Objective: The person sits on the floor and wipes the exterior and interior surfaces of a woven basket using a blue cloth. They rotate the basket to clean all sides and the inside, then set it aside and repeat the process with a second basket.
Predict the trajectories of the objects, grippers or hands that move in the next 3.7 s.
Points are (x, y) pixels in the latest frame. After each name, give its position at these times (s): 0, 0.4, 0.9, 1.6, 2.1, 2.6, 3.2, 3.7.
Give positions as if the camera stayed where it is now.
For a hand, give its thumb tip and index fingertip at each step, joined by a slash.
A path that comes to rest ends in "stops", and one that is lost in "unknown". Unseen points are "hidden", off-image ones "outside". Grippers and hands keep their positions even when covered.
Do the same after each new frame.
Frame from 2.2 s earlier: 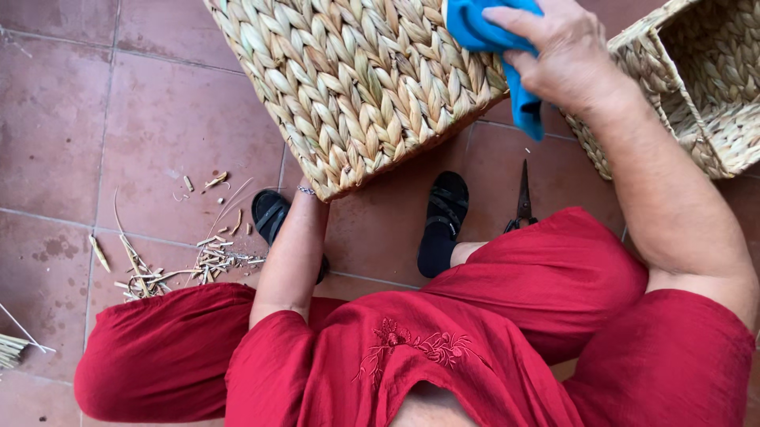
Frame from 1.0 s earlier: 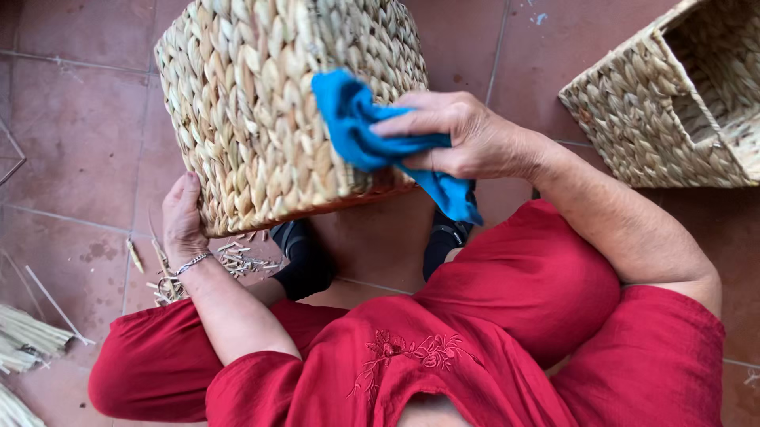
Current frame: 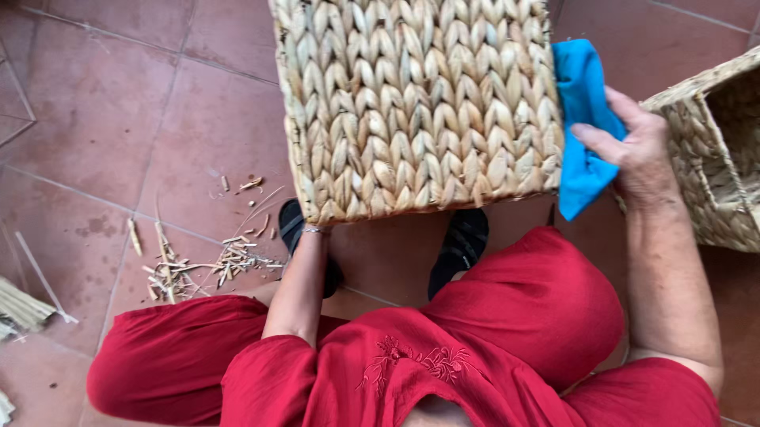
blue cloth: (584, 119) (606, 145) (514, 96) (377, 23) (456, 200) (592, 91) (601, 193) (483, 105)
large woven basket: (418, 107) (451, 127) (449, 126) (451, 111) (457, 108) (445, 113) (456, 106) (297, 79)
left hand: (314, 168)/(328, 149) (330, 140)/(352, 138) (368, 135)/(348, 98) (342, 115)/(342, 95) (346, 113)/(344, 89) (360, 119)/(345, 89) (378, 123)/(370, 104) (189, 87)/(200, 68)
right hand: (577, 135)/(585, 89) (600, 145)/(609, 100) unknown

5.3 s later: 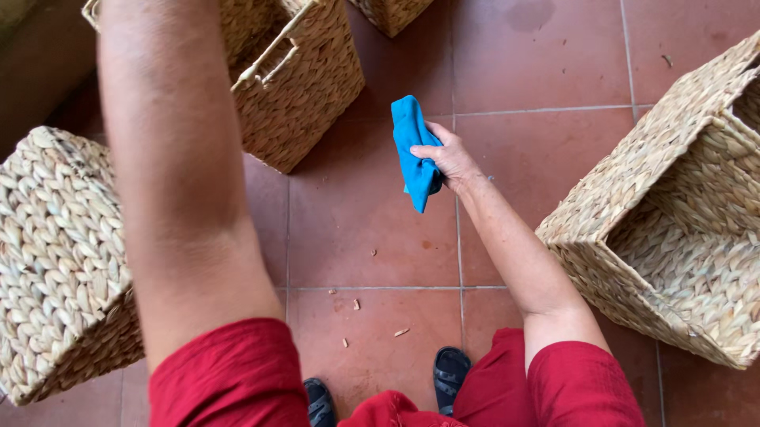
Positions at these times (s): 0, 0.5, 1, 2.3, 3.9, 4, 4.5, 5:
blue cloth: (414, 152) (388, 138) (343, 153) (573, 383) (375, 143) (351, 170) (394, 195) (418, 149)
woven basket with handle cutouts: hidden hidden (184, 114) (398, 240) (401, 214) (400, 218) (404, 215) (393, 215)
right hand: (412, 150)/(415, 120) (389, 135)/(389, 111) (340, 155)/(334, 119) (596, 425)/(569, 355) (366, 134)/(350, 110) (392, 200)/(363, 187) (435, 215)/(406, 207) (415, 159)/(409, 125)

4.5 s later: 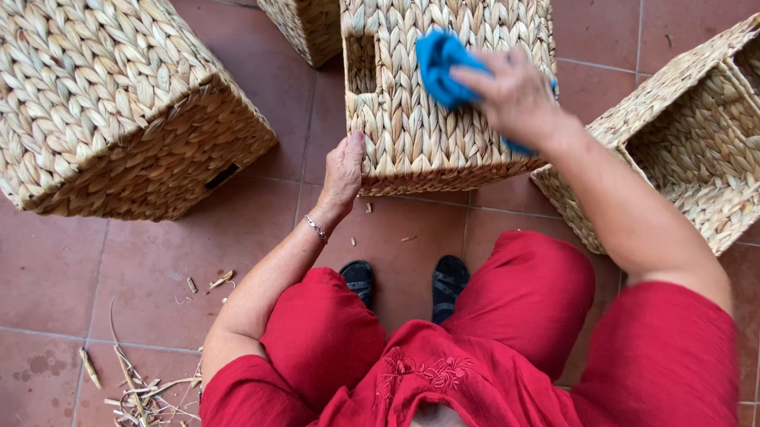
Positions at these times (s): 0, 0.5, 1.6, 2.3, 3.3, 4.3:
blue cloth: (446, 69) (471, 34) (537, 64) (561, 133) (547, 86) (490, 65)
woven basket with handle cutouts: (449, 95) (437, 96) (442, 99) (443, 134) (441, 138) (420, 121)
left hand: (357, 134)/(372, 143) (350, 139)/(366, 137) (344, 132)/(360, 134) (379, 176)/(381, 166) (338, 46)/(356, 51) (302, 34)/(335, 40)
right hand: (477, 95)/(458, 78) (466, 45)/(469, 9) (526, 64)/(535, 37) (569, 145)/(568, 113) (561, 103)/(549, 82) (527, 68)/(505, 54)

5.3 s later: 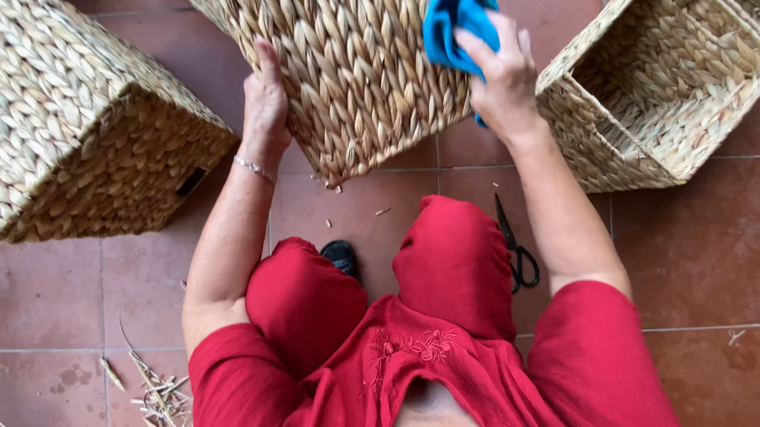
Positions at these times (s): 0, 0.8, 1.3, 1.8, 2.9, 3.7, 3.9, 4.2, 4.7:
blue cloth: (454, 36) (280, 48) (370, 147) hidden (327, 132) (362, 98) (430, 60) (449, 43) (337, 75)
woven basket with handle cutouts: (362, 77) (362, 73) (367, 77) (388, 71) (353, 88) (325, 93) (334, 85) (344, 88) (330, 123)
left hand: (260, 45)/(293, 64) (219, 63)/(259, 59) (258, 106)/(303, 86) (348, 172)/(357, 151) (253, 114)/(285, 107) (268, 118)/(273, 107) (274, 111)/(276, 101) (285, 85)/(291, 82) (245, 75)/(249, 61)
right hand: (487, 69)/(462, 42) (332, 58)/(295, 54) (421, 140)/(377, 139) unknown

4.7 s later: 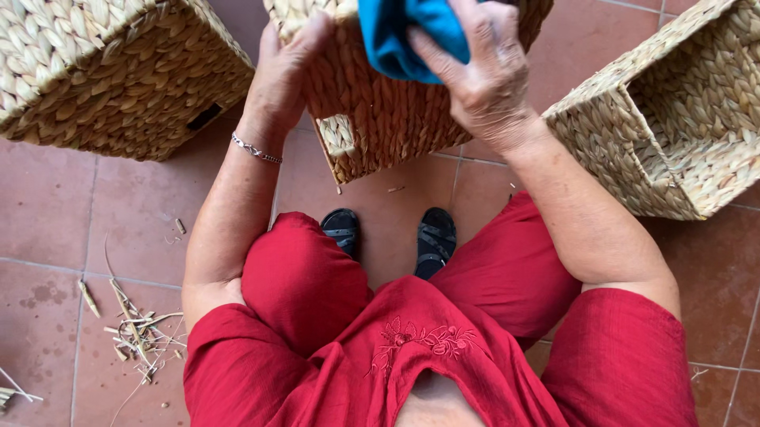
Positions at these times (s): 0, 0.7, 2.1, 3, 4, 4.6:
blue cloth: (410, 38) (478, 119) (464, 22) outside hidden (497, 102)
woven basket with handle cutouts: (386, 89) (387, 68) (401, 80) (440, 55) (435, 64) (407, 47)
left hand: (309, 14)/(311, 0) outside outside outside outside (329, 44)/(345, 59)
right hand: (455, 53)/(417, 31) (510, 145)/(493, 118) (517, 57)/(483, 29) (360, 8)/outside unknown

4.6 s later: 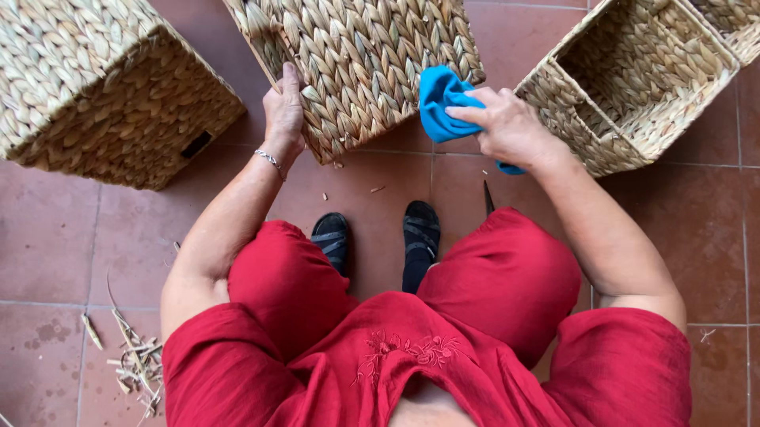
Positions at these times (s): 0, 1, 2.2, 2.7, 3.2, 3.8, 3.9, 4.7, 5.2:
blue cloth: (445, 104) (399, 69) (441, 89) (356, 127) (535, 61) (515, 96) (524, 105) (493, 167) (473, 208)
woven basket with handle cutouts: (362, 65) (361, 51) (384, 83) (388, 74) (379, 89) (380, 84) (385, 88) (392, 98) (384, 97)
left hand: (289, 70)/(307, 82) (292, 63)/(326, 66) (341, 156)/(341, 143) (348, 157)/(343, 141) (344, 154)/(345, 150) (325, 119)/(323, 130) (305, 98)/(306, 116) outside outside
right hand: (482, 127)/(449, 110) (443, 109)/(407, 83) (488, 105)/(453, 97) (411, 128)/(378, 125) (551, 86)/(529, 58) (523, 106)/(529, 68) (515, 113)/(528, 77) unknown

